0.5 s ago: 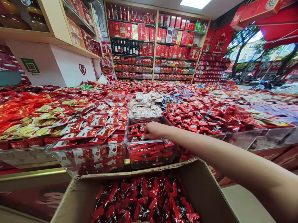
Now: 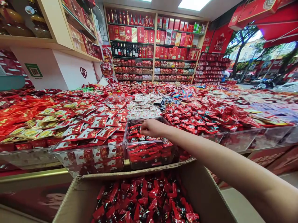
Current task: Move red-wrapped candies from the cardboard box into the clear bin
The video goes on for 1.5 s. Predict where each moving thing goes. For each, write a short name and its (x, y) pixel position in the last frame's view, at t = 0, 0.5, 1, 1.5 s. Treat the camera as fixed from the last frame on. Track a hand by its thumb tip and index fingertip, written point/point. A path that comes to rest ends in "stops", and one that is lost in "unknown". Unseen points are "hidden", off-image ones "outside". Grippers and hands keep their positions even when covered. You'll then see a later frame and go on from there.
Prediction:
right hand: (142, 132)/(143, 133) (151, 210)/(150, 195) (150, 201)/(154, 200) (155, 212)/(151, 204)

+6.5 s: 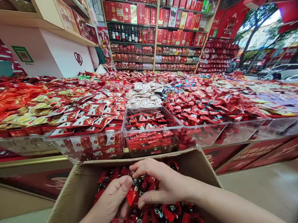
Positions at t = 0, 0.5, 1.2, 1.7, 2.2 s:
red-wrapped candy: (134, 189) (134, 179) (156, 117) (154, 119) hidden
left hand: (134, 177)/(134, 199) (131, 171)/(138, 178) (123, 170)/(132, 170) (127, 174)/(135, 175) (128, 174)/(136, 176)
right hand: (141, 203)/(134, 179) (143, 183)/(140, 178) (157, 121)/(160, 121) (159, 126)/(159, 124) (162, 129)/(162, 129)

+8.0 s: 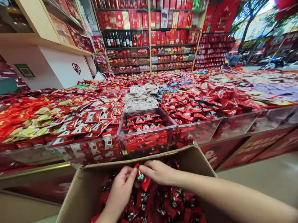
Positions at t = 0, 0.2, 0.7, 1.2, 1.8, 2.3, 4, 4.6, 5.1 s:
red-wrapped candy: (142, 177) (140, 181) (135, 184) (139, 186) (136, 179) (136, 183) (136, 185) (143, 128) (132, 139)
right hand: (140, 172)/(144, 181) (136, 169)/(141, 180) (134, 194)/(137, 185) (135, 181)/(138, 174) (139, 170)/(144, 175) (138, 206)/(140, 188) (136, 173)/(135, 176) (150, 122)/(149, 121) (133, 133)/(135, 134)

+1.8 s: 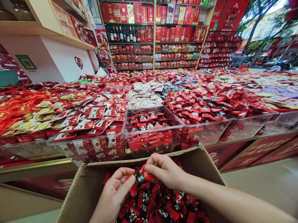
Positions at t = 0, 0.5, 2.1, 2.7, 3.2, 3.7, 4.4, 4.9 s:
red-wrapped candy: (140, 178) (140, 181) (141, 185) (151, 126) (137, 136) (136, 137) stops
right hand: (144, 168)/(149, 174) (143, 205)/(144, 187) (142, 172)/(141, 175) (160, 119)/(157, 118) (138, 130)/(140, 131) (138, 131)/(142, 131) (137, 133)/(138, 135) (134, 141)/(135, 138)

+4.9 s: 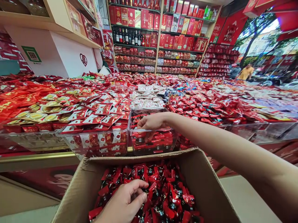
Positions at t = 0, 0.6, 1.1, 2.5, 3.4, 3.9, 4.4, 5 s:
red-wrapped candy: hidden hidden hidden hidden (144, 175) (145, 178) (144, 178) (164, 117)
left hand: (146, 193)/(150, 187) (146, 196)/(149, 190) (147, 200)/(152, 194) (135, 220)/outside (140, 169)/(145, 166) (142, 173)/(135, 161) (148, 181)/(143, 167) (143, 177)/(142, 168)
right hand: (138, 137)/(140, 135) (137, 138)/(139, 135) (138, 138)/(140, 135) (154, 203)/(152, 203) (156, 178)/(148, 176) (153, 173)/(156, 170) (152, 182)/(154, 179) (167, 124)/(167, 120)

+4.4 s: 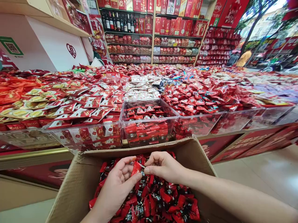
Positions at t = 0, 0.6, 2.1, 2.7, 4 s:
red-wrapped candy: (139, 168) (156, 108) (144, 129) (142, 131) (142, 133)
left hand: (141, 171)/(137, 159) (135, 168)/(135, 159) (136, 170)/(137, 165) (137, 171)/(138, 169) (143, 188)/(148, 184)
right hand: (144, 172)/(148, 169) (156, 114)/(157, 110) (143, 130)/(146, 122) (143, 130)/(145, 129) (153, 189)/(151, 178)

